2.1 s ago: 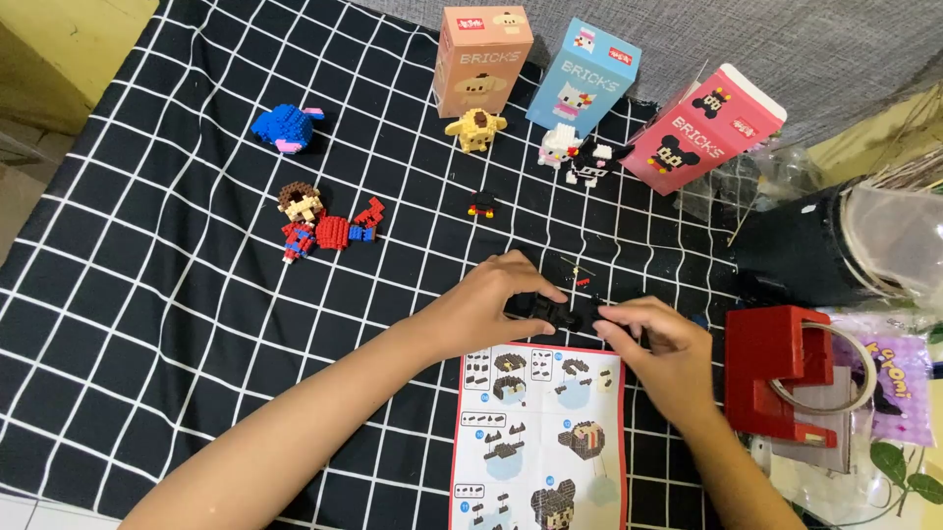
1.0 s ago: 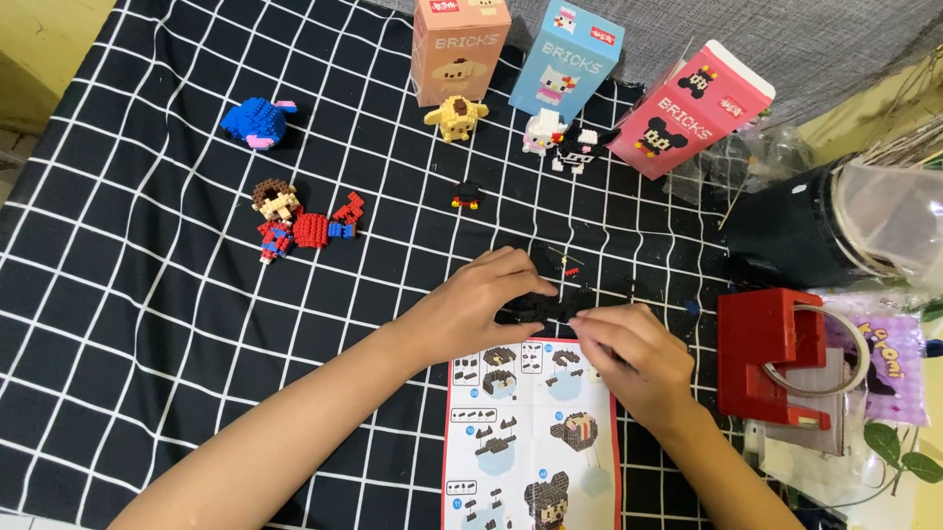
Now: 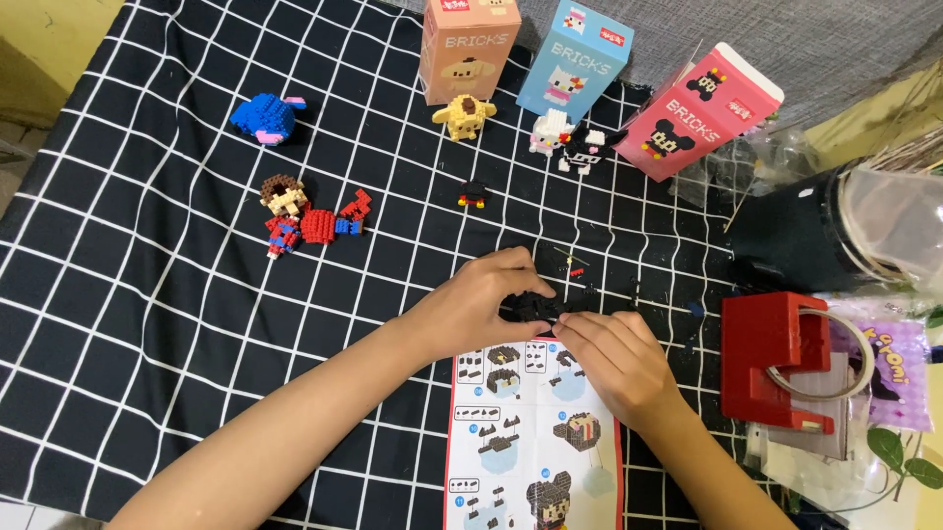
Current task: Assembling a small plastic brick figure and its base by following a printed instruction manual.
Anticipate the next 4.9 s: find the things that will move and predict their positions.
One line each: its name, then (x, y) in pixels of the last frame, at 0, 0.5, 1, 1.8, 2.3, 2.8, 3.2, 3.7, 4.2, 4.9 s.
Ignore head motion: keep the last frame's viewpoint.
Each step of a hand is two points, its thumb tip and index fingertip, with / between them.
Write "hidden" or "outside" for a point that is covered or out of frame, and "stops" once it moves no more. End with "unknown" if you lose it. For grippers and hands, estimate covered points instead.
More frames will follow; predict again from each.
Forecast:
left hand: (542, 329)/(545, 296) (541, 330)/(545, 297) (541, 330)/(545, 299) (540, 331)/(543, 298) (538, 326)/(543, 302) (538, 325)/(553, 295) (533, 324)/(554, 289) (530, 319)/(560, 283) (535, 324)/(561, 279) (534, 326)/(557, 289)
right hand: (568, 339)/(553, 334) (570, 335)/(556, 331) (567, 340)/(553, 333) (555, 338)/(540, 333) (555, 344)/(543, 338) (592, 317)/(592, 301) (588, 311)/(580, 303) (589, 313)/(581, 307) (578, 320)/(567, 323) (595, 343)/(572, 327)

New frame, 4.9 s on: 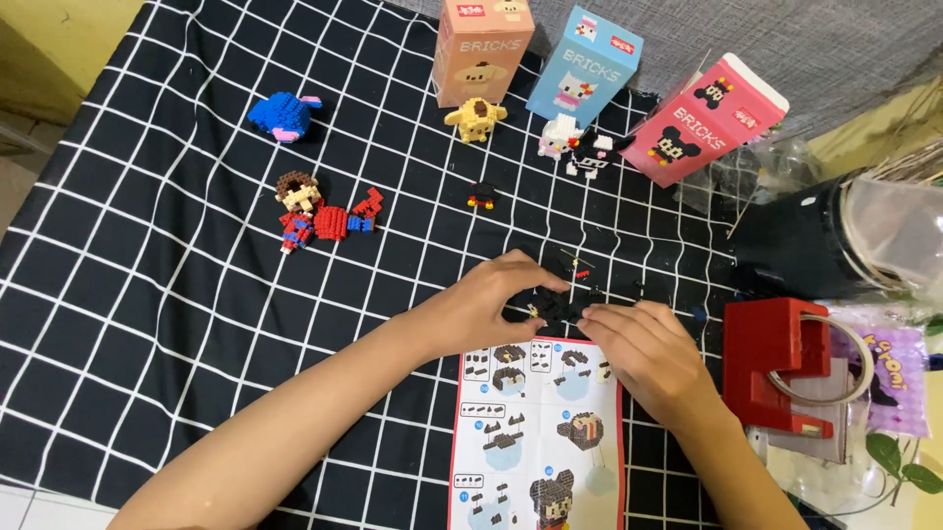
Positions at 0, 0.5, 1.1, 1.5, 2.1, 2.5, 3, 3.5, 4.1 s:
left hand: (541, 325)/(564, 290) (540, 326)/(563, 290) (535, 316)/(566, 268) (553, 319)/(562, 278) (560, 320)/(570, 283) (561, 323)/(568, 282) (549, 309)/(575, 279) stops
right hand: (601, 343)/(579, 327) (596, 340)/(573, 334) (598, 319)/(588, 317) (587, 311)/(577, 302) (564, 303)/(554, 302) (602, 306)/(591, 284) (587, 312)/(575, 295) (582, 333)/(577, 330) (571, 333)/(575, 337)

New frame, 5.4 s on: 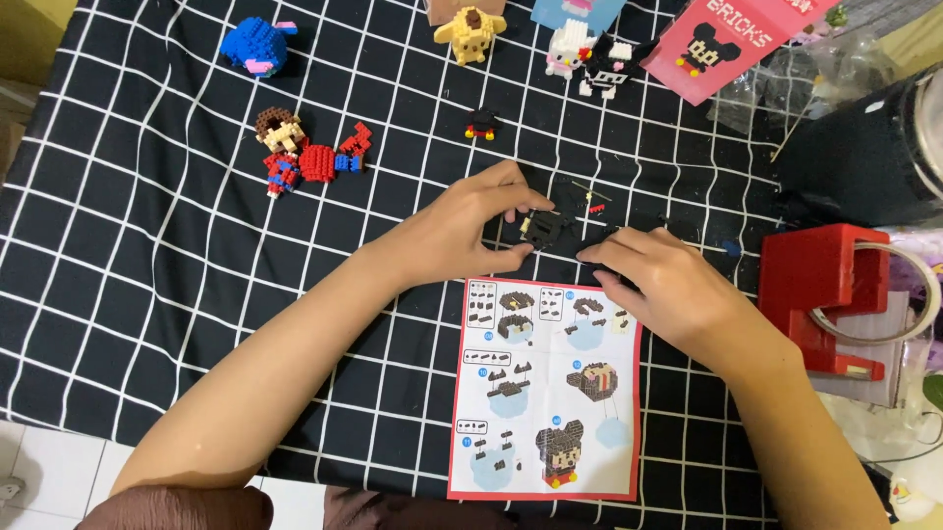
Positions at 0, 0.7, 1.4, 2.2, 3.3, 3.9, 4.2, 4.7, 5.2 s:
left hand: (524, 249)/(545, 210) (529, 255)/(551, 220) (498, 301)/(544, 218) (500, 293)/(553, 213) (492, 324)/(556, 220) (495, 323)/(556, 216) (536, 281)/(559, 212) (542, 265)/(548, 227) (544, 268)/(548, 222)
right hand: (595, 275)/(586, 263) (562, 523)/(580, 526) (587, 345)/(524, 302) (558, 429)/(541, 355) (519, 529)/(526, 421) (521, 522)/(521, 412) (523, 520)/(523, 411) (518, 522)/(522, 408) (515, 514)/(520, 407)

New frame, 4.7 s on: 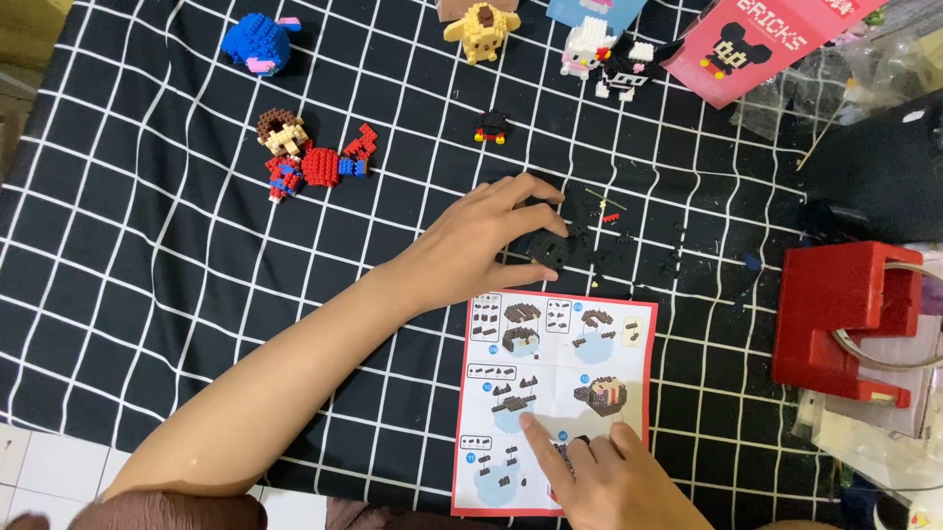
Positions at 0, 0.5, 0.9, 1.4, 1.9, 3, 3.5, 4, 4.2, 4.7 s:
right hand: outside/(528, 420) (519, 528)/(527, 419) (513, 505)/(524, 411) (514, 500)/(523, 410) (514, 485)/(522, 410) (531, 506)/(545, 400) (528, 511)/(537, 404) (532, 524)/(542, 398) outside/(549, 381) (660, 343)/(634, 332)

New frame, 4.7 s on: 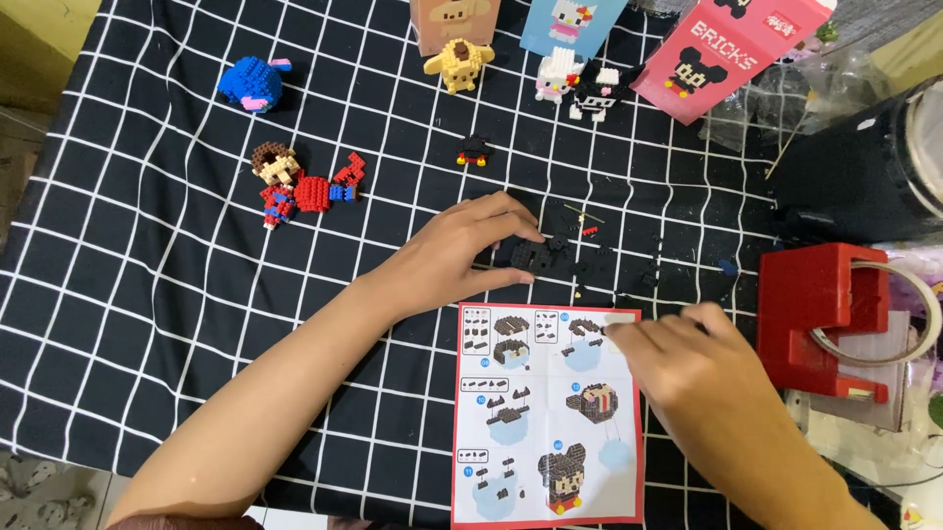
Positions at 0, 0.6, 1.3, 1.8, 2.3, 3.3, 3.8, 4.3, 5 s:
partly built black brick head: (530, 256) (526, 260) (527, 262) (536, 265) (541, 273) (528, 268) (535, 264) stops
left hand: (531, 282)/(542, 245) (529, 283)/(540, 251) (536, 280)/(536, 251) (540, 293)/(539, 255) (541, 309)/(545, 258) (538, 296)/(541, 253) (539, 284)/(551, 249) (539, 289)/(557, 249) (532, 289)/(548, 249)
right hand: (643, 350)/(617, 340) (620, 305)/(623, 315) (620, 325)/(607, 305) (626, 325)/(579, 277) (617, 328)/(575, 285) (594, 282)/(591, 269) (614, 279)/(607, 271) (623, 288)/(606, 268) (600, 282)/(596, 259)

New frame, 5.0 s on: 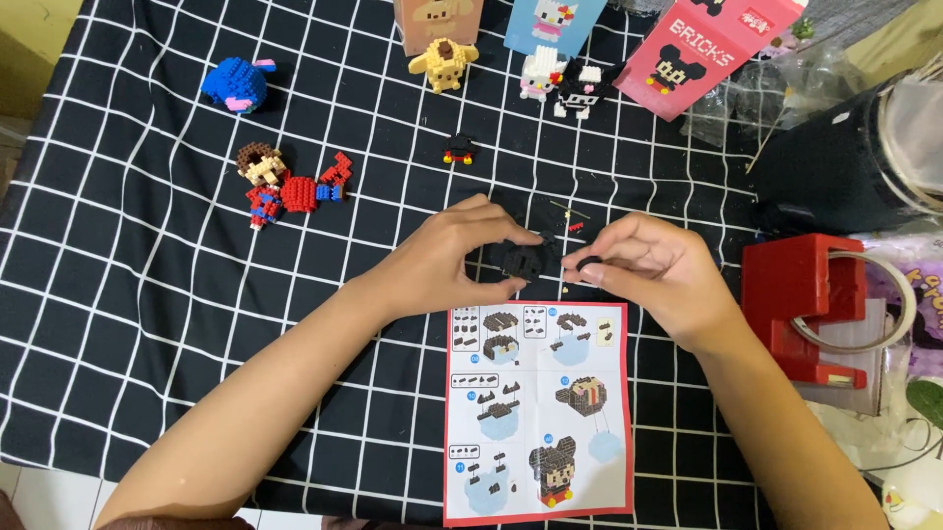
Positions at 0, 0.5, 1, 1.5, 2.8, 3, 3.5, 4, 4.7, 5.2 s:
partly built black brick head: (525, 261) (522, 265) (525, 265) hidden (539, 276) stops
small black brick piece: (588, 265) (572, 261) (551, 268) (560, 262) (552, 236) (555, 249) (567, 264) (566, 262) stops
left hand: (520, 286)/(535, 246) (517, 285)/(534, 252) (529, 290)/(538, 251) (550, 268)/(553, 262) (544, 241)/(545, 224) (551, 256)/(552, 236) (561, 272)/(565, 259) (558, 263)/(562, 257) (557, 262)/(561, 250) (553, 260)/(557, 250)
right hand: (586, 277)/(581, 255) (589, 263)/(566, 251) (562, 280)/(551, 262) (569, 275)/(570, 234) (575, 259)/(563, 246) (571, 265)/(562, 249) (577, 268)/(570, 264) (577, 263)/(570, 263) (585, 263)/(571, 250) (575, 270)/(565, 252)

